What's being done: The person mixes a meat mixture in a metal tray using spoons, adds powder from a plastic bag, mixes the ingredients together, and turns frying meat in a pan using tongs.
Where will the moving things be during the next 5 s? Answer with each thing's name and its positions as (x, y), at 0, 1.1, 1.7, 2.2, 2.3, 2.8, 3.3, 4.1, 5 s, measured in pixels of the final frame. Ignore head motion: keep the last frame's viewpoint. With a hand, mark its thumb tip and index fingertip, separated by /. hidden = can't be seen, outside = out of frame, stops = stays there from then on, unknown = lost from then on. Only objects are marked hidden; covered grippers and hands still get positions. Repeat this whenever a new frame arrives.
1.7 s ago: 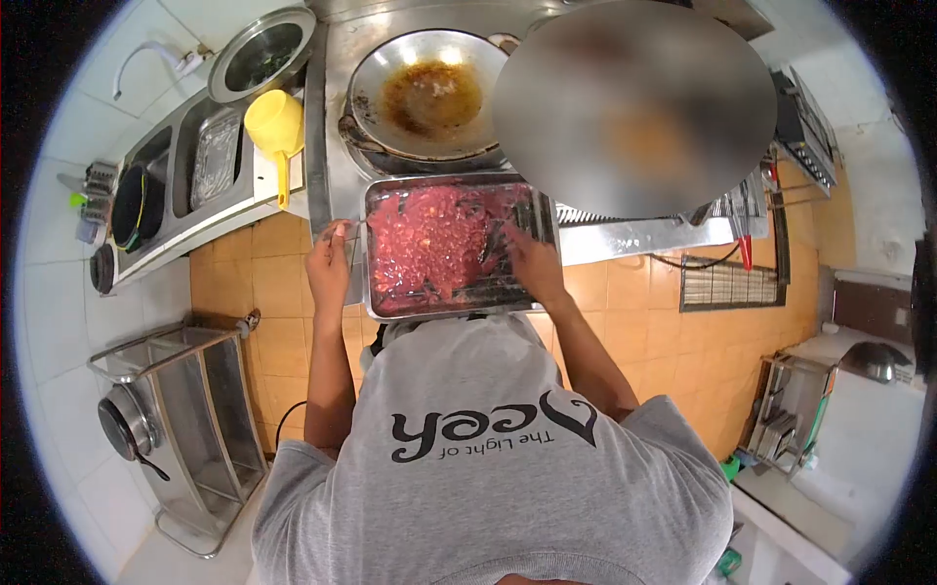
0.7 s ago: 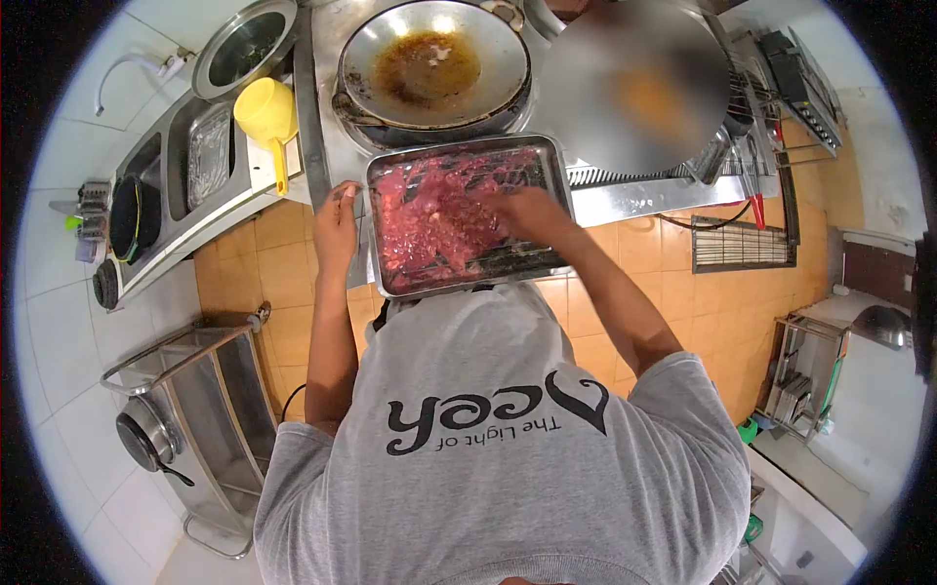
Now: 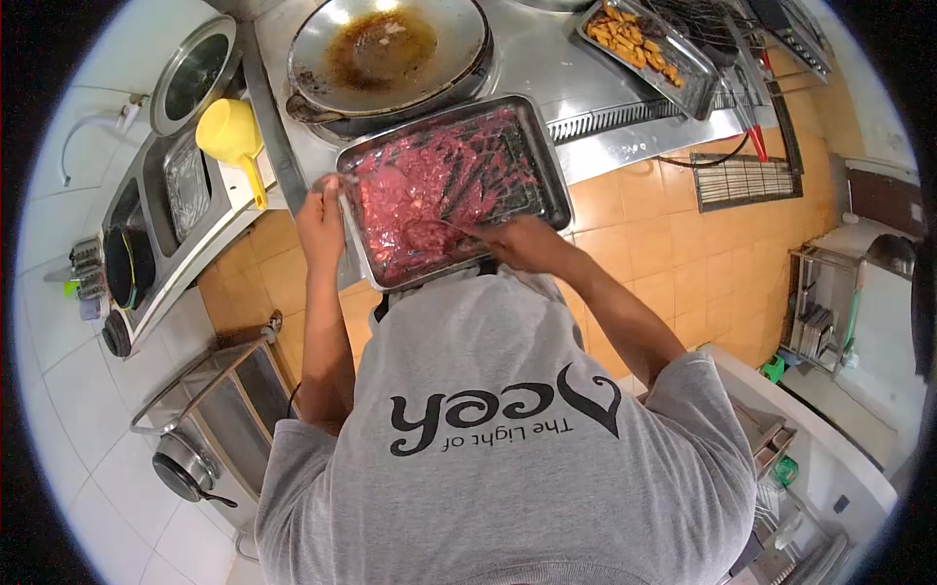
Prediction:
metal spoon: (448, 230) (437, 165) (431, 163) (443, 179) (435, 143) (511, 167) (476, 156) (450, 198) (473, 185)
metal spoon: (348, 178) (326, 165) (326, 168) (325, 166) (332, 173) (344, 201) (352, 213) stops
left hand: (336, 179)/(343, 175) (308, 176)/(313, 169) (315, 179)/(319, 173) (306, 181)/(313, 174) (325, 187)/(331, 182) (324, 198)/(330, 194) (330, 213)/(335, 210) (327, 215)/(333, 215) (330, 209)/(337, 208)
right hand: (493, 245)/(464, 226) (462, 182)/(431, 165) (455, 165)/(420, 156) (460, 189)/(433, 182) (464, 162)/(435, 148) (549, 187)/(526, 166) (511, 182)/(491, 161) (481, 199)/(463, 198) (502, 193)/(487, 192)

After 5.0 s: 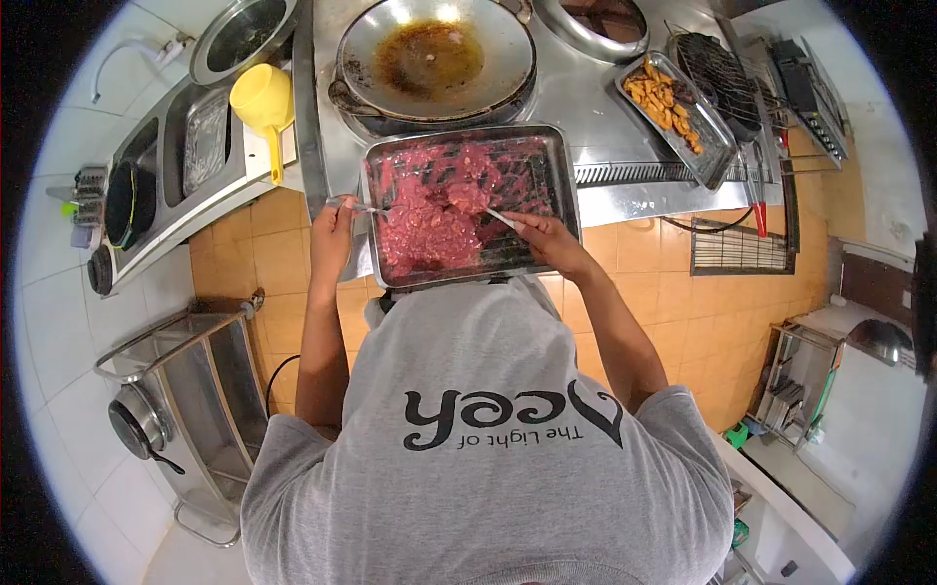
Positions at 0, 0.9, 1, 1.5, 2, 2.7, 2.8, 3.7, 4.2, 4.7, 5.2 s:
metal spoon: (492, 211) (482, 73) (481, 64) (469, 59) (471, 60) (473, 51) (475, 52) (505, 172) (518, 225) stops
left hand: (350, 201)/(355, 201) (346, 203)/(352, 203) (346, 203)/(353, 203) (346, 206)/(352, 208) (345, 207)/(350, 207) (345, 207)/(351, 209) (345, 208)/(349, 208) (343, 209)/(343, 207) (355, 225)/(336, 210) (347, 283)/(321, 278) (484, 343)/(469, 334)
right hand: (518, 224)/(502, 220) (503, 82)/(489, 79) (493, 66)/(484, 60) (487, 68)/(487, 71) (491, 69)/(480, 58) (491, 61)/(479, 49) (493, 65)/(483, 56) (532, 195)/(524, 178) (549, 246)/(566, 218) (599, 265)/(609, 240) (617, 360)/(615, 358)

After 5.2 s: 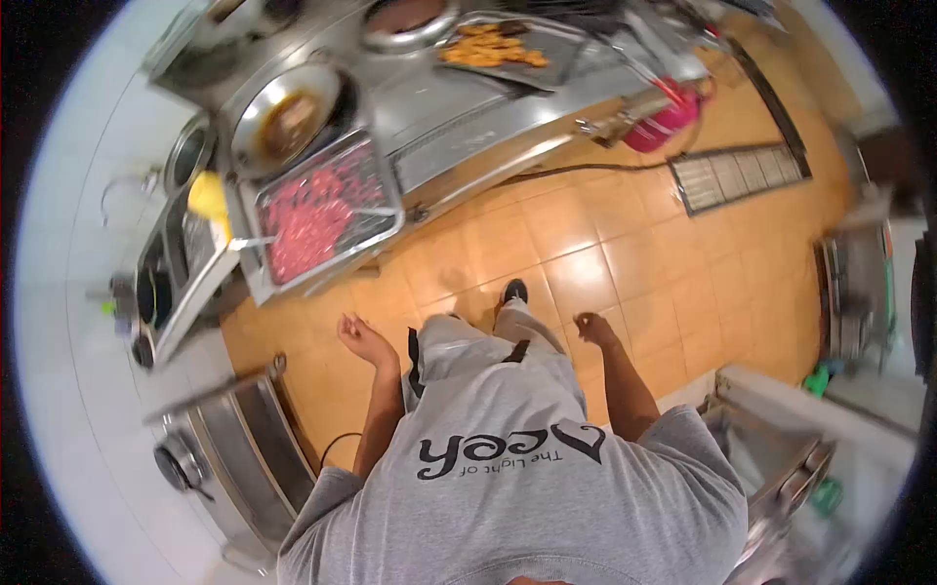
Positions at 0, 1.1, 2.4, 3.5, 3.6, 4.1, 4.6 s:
plastic bag of white powder: hidden hidden (755, 489) (252, 204) (251, 198) (239, 205) (253, 224)
left hand: (353, 316)/(347, 313) (691, 401)/(687, 396) (738, 450)/(729, 444) (249, 238)/(257, 238) (246, 226)/(253, 228) (244, 216)/(239, 190) (266, 212)/(269, 198)
right hand: (572, 319)/(576, 318) (766, 480)/(770, 474) (765, 487)/(761, 484) (248, 155)/(251, 165) (251, 163)/(253, 168) (237, 191)/(243, 190) (233, 203)/(236, 205)

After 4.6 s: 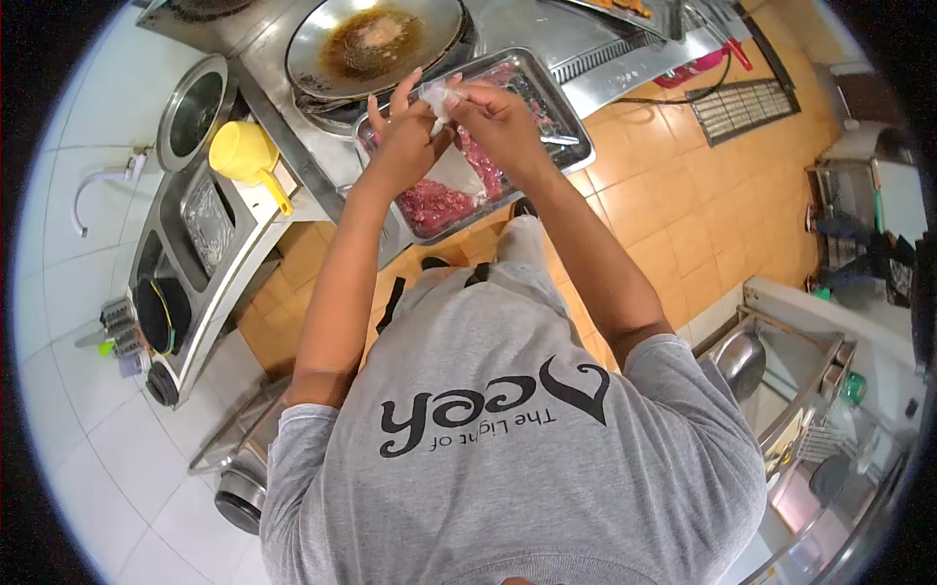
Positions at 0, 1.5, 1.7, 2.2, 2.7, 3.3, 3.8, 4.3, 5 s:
plastic bag of white powder: (448, 143) (461, 92) (446, 72) (462, 81) (513, 157) (477, 135) (492, 175) (486, 190) (461, 207)
left hand: (447, 130)/(448, 111) (483, 125)/(443, 81) (453, 95)/(450, 72) (436, 139)/(433, 133) (473, 179)/(475, 162) (502, 153)/(505, 157) (491, 153)/(506, 157) (498, 185)/(507, 197) (467, 184)/(481, 190)
right hand: (450, 101)/(440, 107) (479, 55)/(458, 60) (458, 46)/(437, 52) (496, 25)/(480, 28) (554, 151)/(534, 119) (511, 178)/(500, 175) (525, 232)/(522, 226) (505, 163)/(513, 168) (479, 197)/(478, 196)

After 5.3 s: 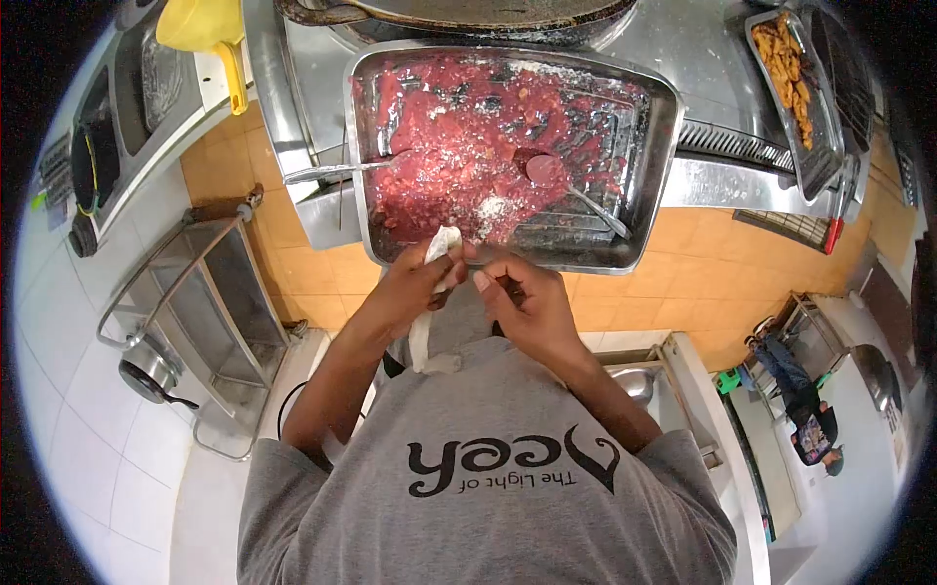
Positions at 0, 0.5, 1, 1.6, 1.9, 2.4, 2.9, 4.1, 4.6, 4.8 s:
plastic bag of white powder: (436, 278) (444, 287) (464, 281) (474, 314) (502, 253) (464, 310) (446, 317) (445, 332) (607, 425) (630, 446)
left hand: (459, 252)/(472, 259) (462, 232)/(448, 267) (461, 219)/(489, 233) (479, 224)/(476, 253) (494, 218)/(532, 227) (463, 276)/(490, 288) (448, 307)/(451, 295) (432, 336)/(456, 315) (604, 443)/(612, 423) (632, 462)/(638, 447)
right hand: (482, 282)/(484, 284) (481, 285)/(488, 294) (471, 308)/(480, 286) (483, 318)/(482, 309) (502, 283)/(509, 268) (624, 239)/(636, 230) (621, 225)/(620, 219) (578, 319)/(614, 296) (588, 430)/(596, 415) (616, 443)/(620, 437)

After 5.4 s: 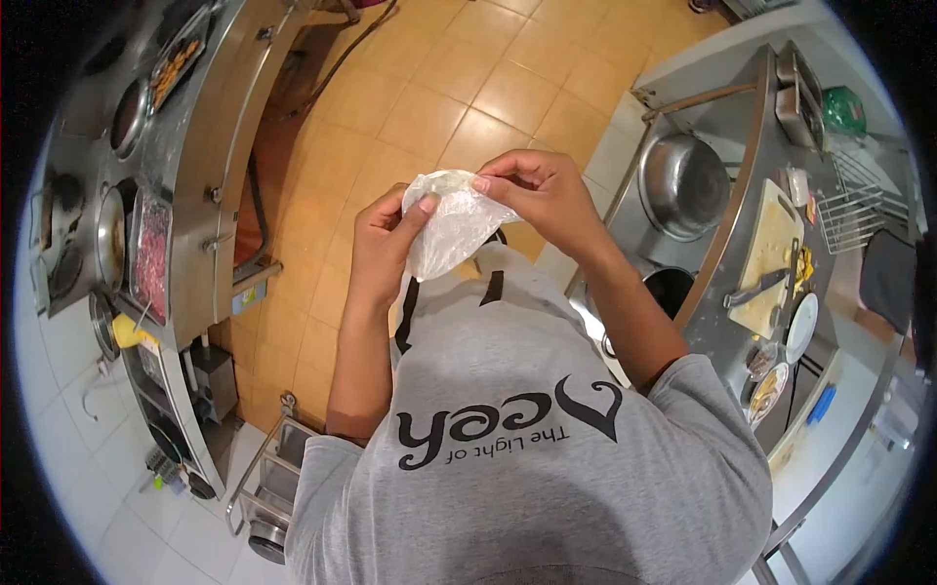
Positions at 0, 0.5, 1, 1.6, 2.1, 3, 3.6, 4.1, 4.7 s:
plastic bag of white powder: (454, 219) (322, 214) (126, 269) (123, 264) (129, 274) (142, 267) (144, 263) (115, 241) (475, 96)
left hand: (432, 199)/(438, 191) (287, 215)/(297, 209) (116, 313)/(111, 314) (123, 271)/(123, 266) (131, 274)/(132, 257) (143, 265)/(139, 266) (138, 261)/(138, 255) (131, 320)/(129, 309) (118, 226)/(131, 209)
right hand: (479, 185)/(476, 184) (321, 167)/(319, 161) (138, 257)/(136, 255) (122, 256)/(113, 268) (129, 259)/(128, 259) (143, 256)/(141, 257) (146, 253)/(146, 251) (119, 247)/(115, 245) (470, 147)/(481, 135)

